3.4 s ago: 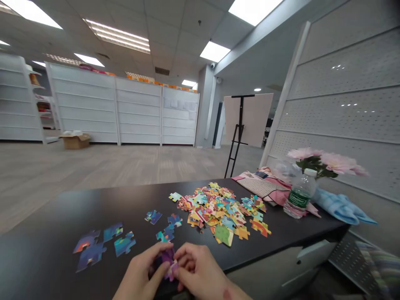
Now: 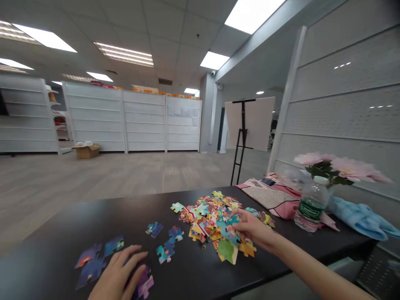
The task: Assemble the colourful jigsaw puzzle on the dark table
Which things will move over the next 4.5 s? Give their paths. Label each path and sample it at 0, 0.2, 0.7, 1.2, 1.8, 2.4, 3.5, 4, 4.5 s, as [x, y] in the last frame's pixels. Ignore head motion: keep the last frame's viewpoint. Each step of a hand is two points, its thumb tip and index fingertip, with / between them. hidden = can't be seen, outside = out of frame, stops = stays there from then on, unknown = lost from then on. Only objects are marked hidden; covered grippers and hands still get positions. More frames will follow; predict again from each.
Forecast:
purple and pink puzzle piece: [145, 283] [145, 283] [145, 283] [142, 281] [138, 277] [123, 268] hidden [129, 251] [129, 251]
light turquoise puzzle piece: [226, 228] [182, 242] [138, 246] [139, 279] [154, 285] stops
teal and pink puzzle piece: hidden [194, 233] [170, 228] [165, 243] [165, 232] [173, 221] [153, 245] [130, 271] [149, 260]
left hand: [145, 262]/[149, 252] [163, 250]/[162, 239] [133, 247]/[138, 237] [142, 262]/[151, 263] [144, 270]/[150, 265] [119, 261]/[125, 252] [152, 246]/[152, 236] [125, 276]/[123, 271] [144, 265]/[146, 254]
right hand: [230, 225]/[231, 217] [190, 238]/[194, 227] [166, 232]/[166, 222] [166, 239]/[161, 232] [166, 232]/[169, 224] [169, 221]/[173, 210] [158, 236]/[157, 233] [181, 223]/[171, 222] [174, 238]/[164, 238]

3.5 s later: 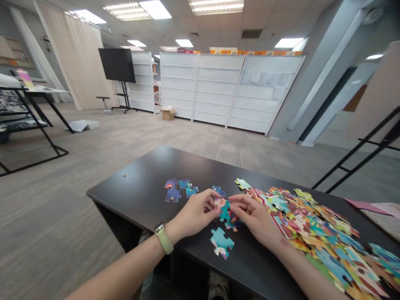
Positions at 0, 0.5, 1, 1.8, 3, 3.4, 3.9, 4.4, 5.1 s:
teal and pink puzzle piece: [223, 208] [200, 215] [215, 218] [195, 214] [204, 217] [204, 217] [212, 222] stops
teal and blue puzzle piece with orange spot: [232, 223] [232, 223] [232, 223] hidden [237, 220] [240, 211] [221, 212] [211, 205] [210, 206]
left hand: [223, 210]/[223, 200] [197, 217]/[196, 212] [212, 219]/[214, 212] [197, 226]/[200, 209] [195, 223]/[205, 210] [198, 223]/[206, 208] [211, 216]/[216, 198] [208, 201]/[209, 197] [208, 206]/[211, 200]
right hand: [231, 204]/[227, 201] [255, 206]/[241, 197] [243, 215]/[231, 208] [229, 223]/[220, 215] [247, 227]/[237, 214] [248, 215]/[245, 212] [229, 209]/[227, 209] [227, 211]/[218, 201] [219, 221]/[217, 207]

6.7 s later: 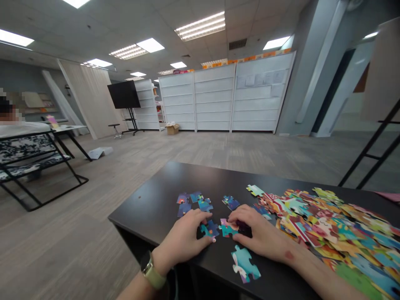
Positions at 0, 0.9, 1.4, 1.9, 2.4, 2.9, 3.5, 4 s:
light turquoise puzzle piece: [246, 264] [246, 264] [246, 264] [246, 264] [231, 261] [213, 244] hidden hidden
teal and pink puzzle piece: [229, 227] [225, 231] [230, 229] [236, 221] [227, 223] [213, 213] stops
teal and blue puzzle piece with orange spot: [209, 229] [214, 234] [218, 232] [215, 223] [214, 214] stops
dark blue puzzle piece with red marks: [263, 212] [263, 212] [263, 212] [263, 212] [263, 212] [263, 212] [263, 212] [251, 214]
left hand: [210, 241]/[213, 217] [212, 246]/[224, 232] [209, 239]/[223, 227] [204, 226]/[216, 221] [238, 280]/[240, 267] [214, 251]/[223, 231] [218, 243]/[228, 229] [212, 233]/[219, 221]
right hand: [235, 237]/[229, 227] [235, 239]/[225, 236] [239, 237]/[232, 231] [241, 231]/[233, 224] [236, 230]/[228, 225] [244, 223]/[231, 214] [270, 206]/[259, 205] [259, 218]/[254, 210]

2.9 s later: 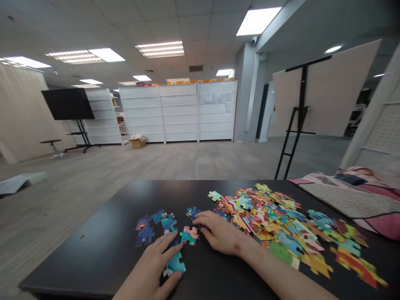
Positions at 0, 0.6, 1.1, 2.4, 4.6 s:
purple and pink puzzle piece: [198, 226] [198, 226] [198, 226] [198, 226] [207, 235]
light turquoise puzzle piece: [174, 263] hidden hidden [153, 245] [153, 245]
dark blue puzzle piece with red marks: [218, 214] [218, 214] [209, 219] [187, 255] hidden
left hand: [175, 271]/[184, 245] [179, 260]/[189, 241] [173, 251]/[180, 235] [188, 270]/[199, 255] unknown
right hand: [202, 230]/[191, 225] [224, 207]/[216, 208] [216, 221]/[213, 214] [205, 230]/[201, 229] [292, 215]/[282, 203]

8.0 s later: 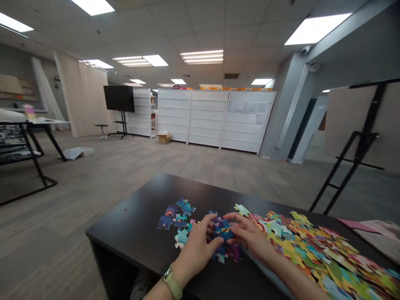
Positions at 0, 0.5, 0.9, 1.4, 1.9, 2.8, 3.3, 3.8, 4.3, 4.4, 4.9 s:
light turquoise puzzle piece: [182, 238] [182, 238] [182, 238] [182, 238] [182, 238] [179, 237] [184, 239] [192, 241] [194, 242] [207, 248] [207, 248]
dark blue puzzle piece with red marks: [220, 253] [220, 253] [220, 253] [220, 253] [220, 253] [220, 253] [220, 253] [220, 253] [220, 253] [220, 257] [235, 249]
blue puzzle piece with yellow marks: [223, 230] [205, 226] [212, 231] [215, 233] stops
teal, purple and white puzzle piece: hidden hidden hidden hidden [287, 224] [196, 255] [199, 259] [194, 262] [203, 271] stops
left hand: [218, 243]/[219, 219] [203, 227]/[203, 218] [211, 232]/[211, 227] [204, 250]/[210, 234] [208, 247]/[213, 232] [177, 246]/[181, 234] [180, 247]/[186, 236] [185, 243]/[193, 246] [190, 252]/[192, 250] [190, 253]/[193, 252] [203, 256]/[208, 256]
right hand: [230, 226]/[225, 220] [232, 250]/[222, 234] [237, 241]/[229, 238] [259, 229]/[247, 222] [297, 231]/[293, 226] [208, 252]/[205, 251] [207, 265]/[200, 255] [200, 268]/[191, 270] [216, 254]/[202, 253] [221, 250]/[211, 243] [237, 255]/[232, 243]

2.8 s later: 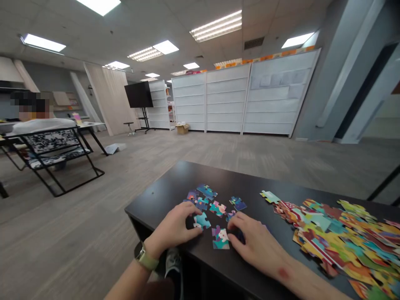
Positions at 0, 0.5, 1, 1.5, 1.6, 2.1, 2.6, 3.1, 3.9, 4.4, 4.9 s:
light turquoise puzzle piece: [202, 221] [207, 222] [216, 225] [217, 226] [231, 233] [231, 233] [231, 233] [231, 233] [228, 236] [226, 239] [219, 226]
teal and pink puzzle piece: [217, 208] [217, 208] [217, 208] [217, 208] [217, 208] [217, 208] [221, 212] [213, 215] [256, 240] [255, 243] [252, 253]
dark blue puzzle piece with red marks: [243, 243] [243, 243] [243, 243] [243, 243] [246, 243] [264, 237] [267, 233] stops
teal, purple and white puzzle piece: [221, 238] [224, 241] [219, 244] [229, 252] [229, 252] [229, 252] [229, 252] [229, 252] [229, 252] [224, 260] [216, 246]
left hand: [200, 228]/[203, 218] [203, 229]/[209, 220] [208, 226]/[216, 230] [214, 235]/[216, 233] [214, 236]/[217, 235] [228, 240]/[233, 240] [220, 216]/[226, 211] [218, 221]/[223, 207] [256, 244]/[262, 233] [238, 257]/[241, 235] [236, 257]/[247, 248]
right hand: [232, 237]/[229, 236] [231, 249]/[224, 239] [224, 251]/[215, 251] [241, 240]/[226, 237] [247, 236]/[235, 228] [266, 243]/[259, 230] [279, 226]/[265, 224] [273, 234]/[262, 227] [259, 235]/[250, 227] [264, 261]/[254, 247] [294, 229]/[271, 217]

